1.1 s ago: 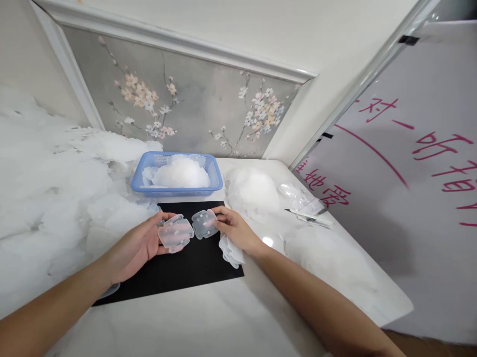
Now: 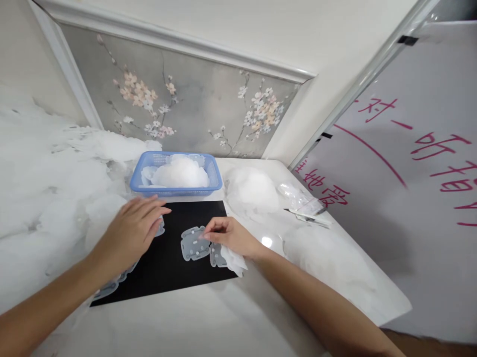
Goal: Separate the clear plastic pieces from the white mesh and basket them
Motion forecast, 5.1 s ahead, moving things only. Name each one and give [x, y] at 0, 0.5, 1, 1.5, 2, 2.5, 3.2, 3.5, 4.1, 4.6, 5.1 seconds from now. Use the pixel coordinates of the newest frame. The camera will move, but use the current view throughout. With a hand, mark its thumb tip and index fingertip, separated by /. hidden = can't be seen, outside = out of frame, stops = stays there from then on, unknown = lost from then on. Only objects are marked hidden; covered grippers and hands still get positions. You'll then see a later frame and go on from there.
clear plastic lid: hidden [157, 225] [179, 246] [184, 242] [198, 242] [199, 241] hidden hidden hidden hidden hidden
clear plastic lid: hidden hidden hidden hidden [148, 247] [159, 246] [178, 245] [181, 249] [197, 240] stops
left hand: [168, 221]/[172, 215] [165, 226]/[172, 219] [183, 237]/[188, 221] [172, 243]/[182, 214] [150, 235]/[166, 229] unknown
right hand: [201, 236]/[206, 237] [210, 234]/[208, 225] [202, 235]/[209, 231] [207, 248]/[195, 236] [206, 239]/[212, 230] [208, 237]/[205, 229] [203, 237]/[211, 230] [207, 251]/[192, 235] [205, 241]/[212, 231] [209, 239]/[205, 229] [207, 237]/[205, 229]

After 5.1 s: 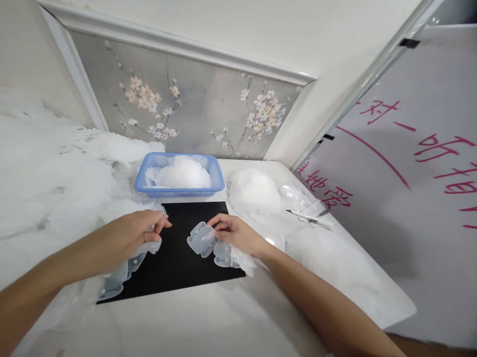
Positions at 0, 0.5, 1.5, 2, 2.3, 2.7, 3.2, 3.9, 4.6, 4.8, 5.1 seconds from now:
bunch of clear plastic pieces: [235, 257] [232, 249] [235, 257] [237, 246] [239, 243] [239, 245] [231, 262] [234, 249] stops
clear plastic lid: [147, 243] [170, 245] [203, 244] [206, 231] [208, 229] [209, 232] [215, 257] hidden hidden hidden hidden
clear plastic lid: hidden hidden hidden hidden hidden [174, 242] [194, 244] [213, 241] [213, 240] [213, 233] [216, 240]
clear plastic lid: hidden hidden hidden hidden hidden [180, 244] [183, 256] [177, 255] [184, 235] stops
left hand: [166, 233]/[159, 234] [180, 224]/[179, 223] [143, 228]/[160, 229] unknown
right hand: [210, 236]/[208, 229] [214, 227]/[210, 224] [208, 237]/[214, 234] [215, 221]/[217, 220] [218, 217]/[217, 216] [216, 217]/[217, 219] [200, 239]/[200, 239] [214, 216]/[216, 229] [213, 227]/[221, 231] [212, 230]/[222, 226] [213, 224]/[218, 233]

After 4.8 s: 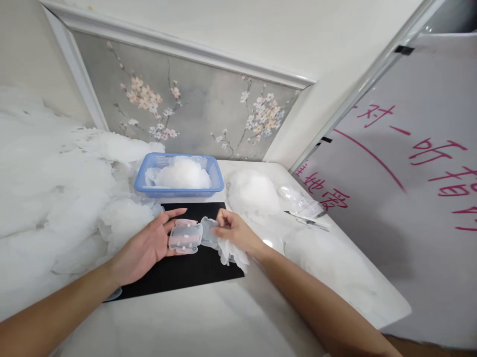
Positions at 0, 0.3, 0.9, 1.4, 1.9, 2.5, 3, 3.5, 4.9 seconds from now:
bunch of clear plastic pieces: [233, 252] [235, 252] [233, 257] [233, 255] [231, 254] [158, 179] [152, 175] [152, 175] hidden
clear plastic lid: [186, 236] [185, 235] [203, 240] [206, 239] [205, 239] hidden hidden hidden hidden
left hand: [168, 209]/[187, 210] [163, 205]/[185, 206] [174, 229]/[181, 208] [152, 228]/[150, 224] [164, 236]/[173, 227] [168, 245]/[171, 224] [168, 246]/[170, 225] [160, 232]/[163, 220] [181, 214]/[177, 219]
right hand: [212, 230]/[222, 226] [212, 224]/[217, 234] [208, 231]/[212, 235] [209, 229]/[216, 234] [207, 227]/[217, 234] [156, 166]/[160, 168] [153, 156]/[156, 156] [167, 161]/[166, 167] [197, 249]/[202, 249]

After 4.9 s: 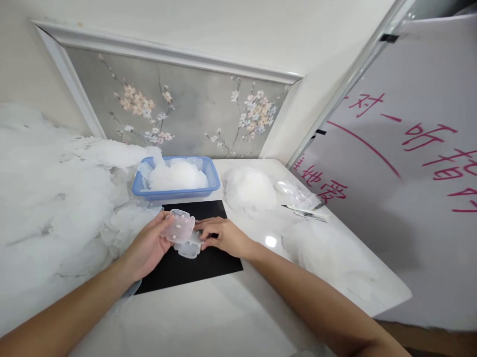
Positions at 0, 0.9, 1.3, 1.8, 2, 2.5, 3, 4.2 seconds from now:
clear plastic lid: [191, 241] [208, 216] stops
left hand: [177, 213]/[174, 218] [177, 216]/[178, 211] [165, 210]/[174, 214] [165, 210]/[175, 212] [171, 216]/[175, 209] [176, 220]/[178, 216] [188, 226]/[185, 215] [180, 234]/[184, 214]
right hand: [195, 246]/[200, 246] [219, 201]/[210, 204] [223, 198]/[210, 203] [222, 200]/[213, 204] [221, 201]/[213, 204] [221, 202]/[213, 205] [220, 204]/[213, 205] [209, 227]/[205, 208]

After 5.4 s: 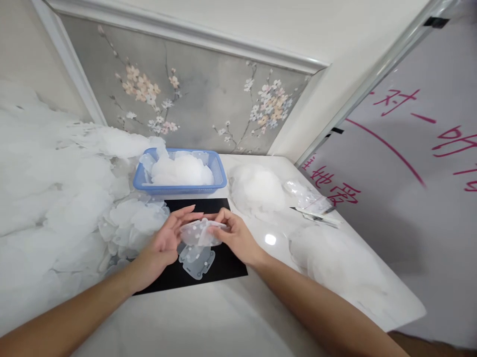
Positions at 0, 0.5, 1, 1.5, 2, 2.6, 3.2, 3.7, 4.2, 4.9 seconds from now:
clear plastic lid: [212, 233] [226, 257] [242, 238] [239, 240] [238, 236] [239, 234] [238, 239] [239, 241] [241, 235] [197, 219]
clear plastic lid: [198, 260] [197, 262] [212, 218] [216, 220] [215, 218] [216, 218] [215, 221] [214, 224] [220, 218] [180, 212]
clear plastic lid: [191, 250] [189, 243] [187, 234] [186, 237] [184, 237] [185, 232] [187, 231] [183, 226] [182, 231] [161, 218]
left hand: [180, 253]/[193, 208] [187, 243]/[197, 225] [186, 223]/[183, 210] [183, 222]/[185, 215] [186, 226]/[190, 224] [178, 228]/[188, 216] [188, 225]/[189, 219] [181, 214]/[178, 223] [181, 213]/[182, 216] [173, 220]/[174, 196]
right hand: [210, 226]/[220, 226] [203, 258]/[209, 248] [220, 216]/[219, 216] [223, 217]/[220, 218] [225, 216]/[226, 215] [229, 213]/[225, 212] [221, 213]/[227, 219] [220, 214]/[219, 216] [226, 205]/[229, 215] [174, 191]/[184, 189]

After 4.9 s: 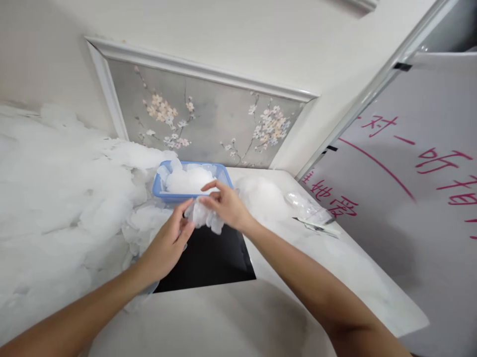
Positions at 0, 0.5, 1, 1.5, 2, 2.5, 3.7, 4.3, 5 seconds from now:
clear plastic lid: hidden hidden [166, 227] [185, 234] [196, 235] [197, 237] [195, 230] [195, 230] [203, 237]
clear plastic lid: hidden hidden [168, 250] [213, 238] [226, 228] [224, 229] [225, 229] [225, 230] [215, 244]
left hand: [195, 220]/[193, 201] [169, 241]/[176, 224] [167, 229]/[177, 216] [194, 223]/[193, 223] [192, 243]/[201, 213] [196, 246]/[209, 230] [193, 209]/[200, 218] [196, 221]/[200, 217] [207, 240]/[211, 225]
right hand: [197, 196]/[203, 195] [202, 159]/[204, 163] [170, 249]/[180, 239] [217, 228]/[217, 220] [241, 239]/[231, 219] [230, 240]/[224, 221] [238, 208]/[229, 219] [238, 208]/[229, 219] [219, 238]/[223, 241]

